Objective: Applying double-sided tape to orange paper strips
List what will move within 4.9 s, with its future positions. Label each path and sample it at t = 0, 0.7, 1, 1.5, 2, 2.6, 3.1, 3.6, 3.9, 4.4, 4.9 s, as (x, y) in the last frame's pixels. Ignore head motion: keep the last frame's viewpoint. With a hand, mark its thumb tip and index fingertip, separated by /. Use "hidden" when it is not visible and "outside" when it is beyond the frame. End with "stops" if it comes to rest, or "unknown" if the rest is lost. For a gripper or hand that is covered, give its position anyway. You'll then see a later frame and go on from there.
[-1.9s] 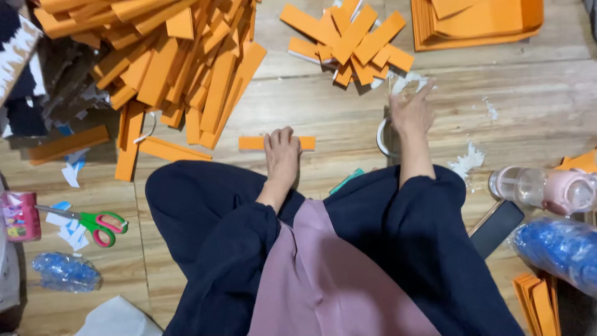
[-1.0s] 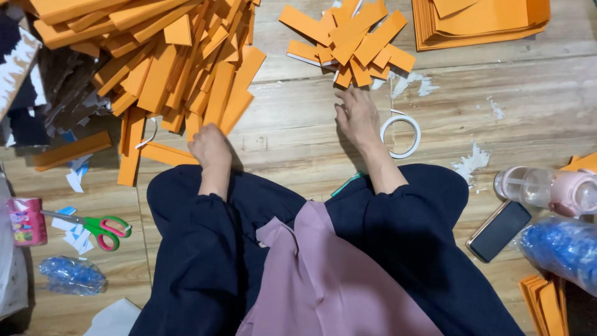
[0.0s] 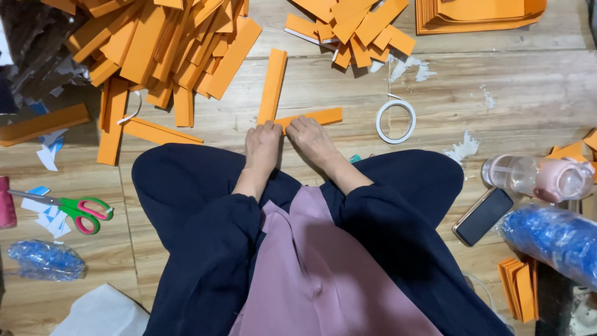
orange paper strip: (272, 88) (293, 105) stops
left hand: (277, 132)/(277, 135) (274, 137)/(274, 137) (274, 136)/(273, 134) (274, 138)/(273, 137) (274, 138)/(272, 139) (268, 137)/(266, 139) (268, 138)/(267, 140) (267, 138)/(267, 140) (267, 139)/(268, 140) (266, 138)/(264, 139) (249, 133)/(253, 130)

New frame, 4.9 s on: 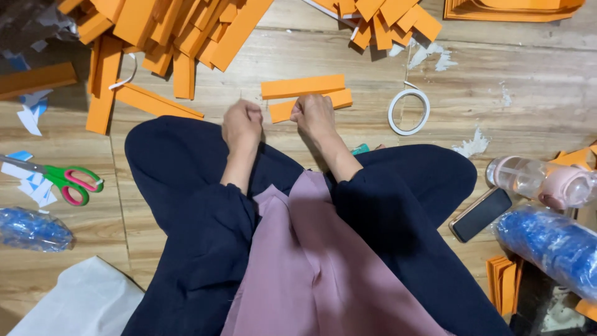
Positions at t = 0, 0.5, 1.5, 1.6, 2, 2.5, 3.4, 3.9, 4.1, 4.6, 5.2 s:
left hand: (254, 114)/(258, 110) (295, 122)/(291, 116) (294, 117)/(292, 117) (294, 117)/(292, 117) (294, 116)/(292, 116) (294, 115)/(292, 116) (311, 112)/(310, 112) (314, 112)/(309, 112) (314, 111)/(310, 111) (326, 109)/(319, 105) (324, 109)/(321, 108)
right hand: (293, 117)/(296, 117) (305, 118)/(308, 113) (304, 114)/(309, 113) (304, 114)/(308, 114) (319, 110)/(323, 106) (315, 114)/(322, 110) (328, 107)/(332, 104) (326, 110)/(332, 108) (326, 109)/(332, 108) (326, 109)/(332, 109) (339, 107)/(342, 103)

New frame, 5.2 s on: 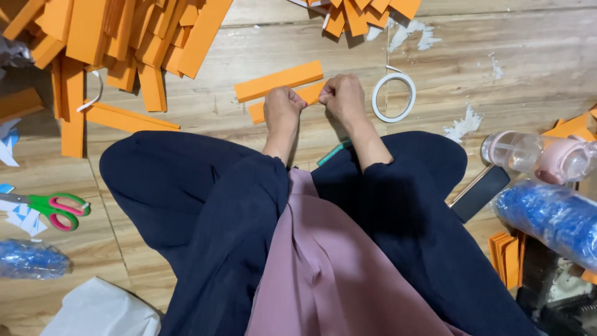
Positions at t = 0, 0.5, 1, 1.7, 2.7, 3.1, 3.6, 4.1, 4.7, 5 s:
left hand: (304, 104)/(301, 104) (307, 107)/(304, 106) (306, 109)/(303, 109) (306, 108)/(303, 109) (315, 104)/(311, 104) (314, 105)/(310, 105) (314, 105)/(311, 105) (313, 110)/(309, 108) (267, 137)/(263, 125) (283, 136)/(282, 118)
right hand: (321, 99)/(323, 96) (313, 105)/(319, 104) (315, 107)/(321, 104) (316, 106)/(321, 101) (326, 101)/(331, 99) (335, 97)/(338, 94) (331, 101)/(336, 97) (319, 130)/(317, 105) (317, 133)/(313, 108) (300, 138)/(289, 116)

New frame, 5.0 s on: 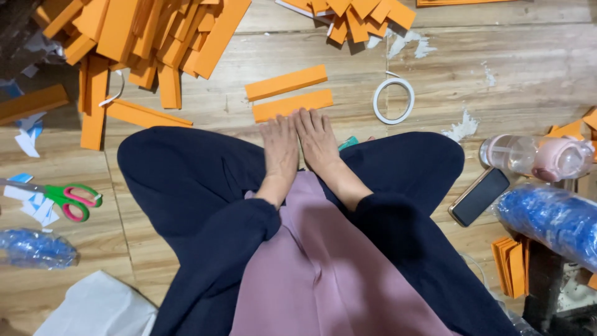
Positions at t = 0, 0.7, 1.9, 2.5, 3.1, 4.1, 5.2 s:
orange paper strip: (293, 105) (295, 101) (286, 92) (287, 95) (287, 94) (287, 95) (266, 115)
orange paper strip: (286, 83) (288, 80) (206, 77) stops
green utility knife: (347, 144) (347, 144) (336, 149) (317, 116) (290, 91) (305, 150) (315, 163)
left hand: (289, 132)/(289, 116) (260, 83)/(259, 81) (298, 114)/(299, 82) (293, 140)/(289, 77) (293, 138)/(282, 72) (291, 139)/(282, 74) (266, 137)/(239, 104)
right hand: (306, 136)/(296, 115) (325, 113)/(321, 99) (353, 141)/(346, 132) (327, 127)/(322, 116) (300, 106)/(302, 100) (315, 146)/(312, 145) (275, 136)/(285, 125)

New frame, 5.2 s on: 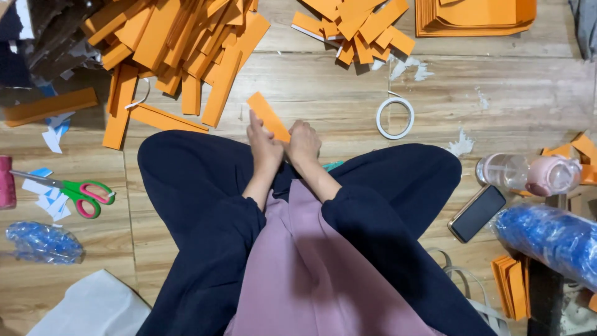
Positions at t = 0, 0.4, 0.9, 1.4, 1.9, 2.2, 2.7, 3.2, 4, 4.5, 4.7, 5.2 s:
orange paper strip: (274, 123) (317, 108) (304, 103) (306, 101) (305, 102) (307, 102) (303, 100) (301, 97) (315, 109) stops
white double-sided tape roll: (395, 118) (395, 118) (395, 118) (395, 118) (395, 118) (395, 118) (395, 118) (363, 110) (304, 133) (298, 140) stops
left hand: (274, 144)/(250, 112) (289, 125)/(286, 120) (261, 95)/(268, 92) (273, 108)/(270, 102) (272, 109)/(270, 108) (271, 111)/(267, 110) (291, 118)/(276, 103) (285, 117)/(278, 106) (284, 118)/(284, 112) (283, 120)/(280, 119) (281, 120)/(280, 119) (280, 126)/(281, 119)
right hand: (281, 144)/(291, 133) (304, 118)/(300, 121) (324, 111)/(325, 114) (327, 111)/(327, 114) (326, 111)/(326, 114) (330, 107)/(332, 111) (332, 103)/(338, 93) (369, 101)/(369, 94) (290, 119)/(293, 120) (285, 122)/(287, 121) stops

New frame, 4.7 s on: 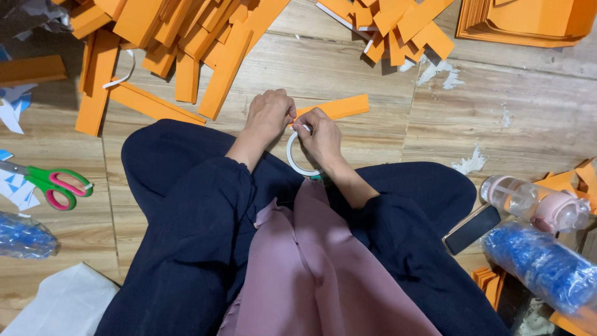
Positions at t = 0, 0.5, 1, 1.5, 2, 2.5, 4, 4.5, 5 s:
orange paper strip: (327, 111) (328, 111) (327, 109) (323, 111) (325, 109) (325, 108) (325, 108) (325, 108) (314, 106)
white double-sided tape roll: (307, 151) (307, 151) (316, 151) (366, 126) (388, 126) (389, 128) (386, 131) (384, 131) (365, 137)
left hand: (290, 119)/(288, 119) (288, 128)/(290, 121) (286, 113)/(289, 106) (281, 109)/(287, 105) (280, 112)/(286, 106) (280, 113)/(285, 106) (281, 114)/(285, 106) (281, 112)/(285, 106) (349, 133)/(359, 101)
right hand: (294, 127)/(298, 125) (294, 127)/(298, 126) (297, 129)/(300, 119) (347, 116)/(351, 113) (367, 109)/(370, 107) (371, 107)/(375, 104) (372, 103)/(374, 104) (370, 105)/(374, 105) (358, 106)/(362, 108)

